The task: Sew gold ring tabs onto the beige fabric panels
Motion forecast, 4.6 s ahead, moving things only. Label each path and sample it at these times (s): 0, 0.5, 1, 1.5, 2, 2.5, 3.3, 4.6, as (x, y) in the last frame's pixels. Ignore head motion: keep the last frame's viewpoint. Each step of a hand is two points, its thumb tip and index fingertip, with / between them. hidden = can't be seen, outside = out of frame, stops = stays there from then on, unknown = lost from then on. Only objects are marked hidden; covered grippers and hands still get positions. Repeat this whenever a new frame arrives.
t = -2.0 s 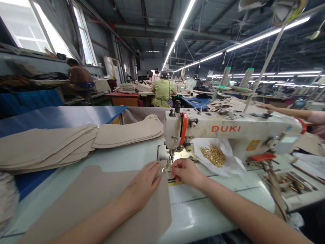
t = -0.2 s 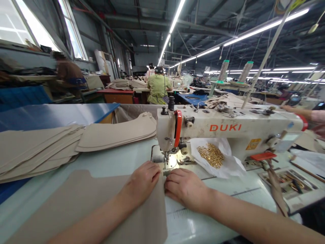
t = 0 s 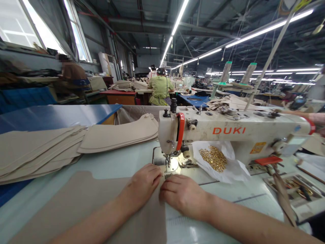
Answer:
beige fabric panel: (99, 211) (99, 209) (101, 210) (98, 213) (106, 203) (114, 193) stops
small beige tab with gold ring: (163, 171) (163, 171) (163, 172) (164, 173) (168, 168) (169, 164) (169, 162) (168, 165)
left hand: (160, 175)/(161, 182) (161, 175)/(163, 181) (162, 174)/(163, 181) (161, 176)/(165, 180) (167, 171)/(171, 173) (168, 165)/(172, 167) (167, 164)/(171, 166) (163, 172)/(171, 170)
right hand: (162, 199)/(163, 199) (163, 198)/(162, 201) (164, 197)/(163, 201) (163, 190)/(164, 190) (169, 185)/(170, 184) (171, 180)/(170, 177) (171, 178)/(170, 175) (170, 181)/(169, 181)

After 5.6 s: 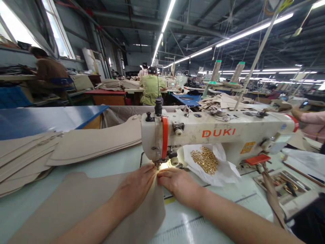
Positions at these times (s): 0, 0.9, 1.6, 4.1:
beige fabric panel: (94, 209) outside outside hidden
small beige tab with gold ring: (156, 170) (141, 186) hidden hidden
left hand: (151, 177)/(159, 173) (137, 207)/(146, 193) outside/(4, 94) (103, 214)/(114, 204)
right hand: (159, 186)/(157, 185) (147, 216)/(144, 215) (151, 209)/(143, 208) (159, 193)/(154, 194)

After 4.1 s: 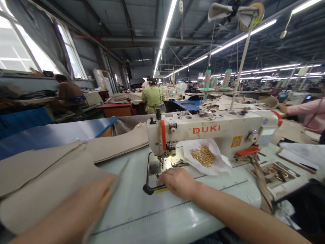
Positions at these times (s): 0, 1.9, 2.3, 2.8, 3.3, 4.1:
beige fabric panel: (58, 190) (118, 219) (120, 217) (119, 217) (119, 218) (103, 210)
left hand: (124, 193)/(130, 188) outside outside outside unknown
right hand: (164, 181)/(160, 182) (155, 210)/(148, 203) (156, 209)/(147, 203) (157, 209)/(148, 203) (156, 208)/(149, 203) (159, 184)/(154, 180)

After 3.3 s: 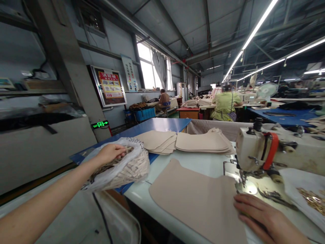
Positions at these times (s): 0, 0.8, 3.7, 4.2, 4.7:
beige fabric panel: (198, 197) (187, 180) stops
small beige fabric tab: hidden (232, 177) hidden (239, 181) (243, 185)
small gold ring: hidden hidden hidden (292, 199) (256, 188)
right hand: (242, 217)/(231, 205) (249, 195)/(240, 188) outside (294, 198)/(290, 199) (256, 189)/(253, 187)

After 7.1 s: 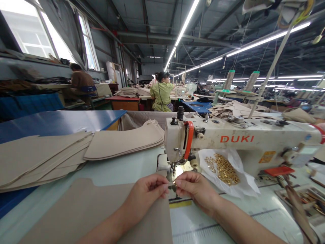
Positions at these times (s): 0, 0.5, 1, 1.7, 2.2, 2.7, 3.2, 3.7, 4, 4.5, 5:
beige fabric panel: (99, 214) (99, 214) (99, 214) (99, 214) (99, 214) (99, 214) (99, 214) (99, 214) (99, 214) (99, 214) (86, 239)
small beige fabric tab: (171, 184) (170, 185) (166, 185) (165, 188) (164, 186) (167, 185) (166, 184) (166, 185) (166, 186) (168, 185) (169, 185)
small gold ring: (174, 183) (174, 185) (171, 185) (164, 189) (164, 188) (167, 187) stops
left hand: (169, 186)/(169, 187) (171, 186)/(169, 187) (167, 180)/(167, 184) (164, 190)/(162, 191) (163, 190)/(160, 190) (166, 186)/(162, 184) (164, 185)/(163, 183) (166, 186)/(167, 190) (166, 186)/(168, 190) (166, 187)/(168, 187) (161, 197)/(163, 182)
right hand: (175, 182)/(176, 183) (175, 184)/(176, 181) (170, 186)/(173, 185) (162, 193)/(167, 188) (170, 187)/(171, 193) (171, 186)/(172, 192) (168, 186)/(169, 190) (168, 186)/(168, 188) (169, 187)/(166, 190) (172, 185)/(172, 191) (169, 186)/(174, 189)

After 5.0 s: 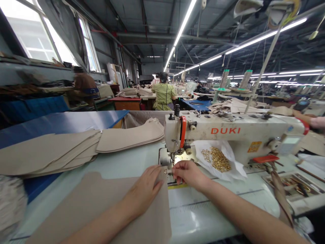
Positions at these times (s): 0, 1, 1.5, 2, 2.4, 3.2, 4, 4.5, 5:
beige fabric panel: (104, 209) (115, 207) (118, 203) (120, 200) (121, 197) (122, 191) (123, 193) (121, 194) (119, 196)
left hand: (161, 181)/(164, 170) (167, 173)/(168, 180) (167, 173)/(168, 179) (167, 172)/(169, 178) stops
right hand: (168, 172)/(172, 174) (170, 174)/(171, 176) (175, 175)/(173, 178) (177, 179)/(174, 180) (175, 191)/(174, 189) (171, 192)/(171, 194) (171, 191)/(172, 194) (171, 186)/(170, 186) (171, 187)/(170, 186)

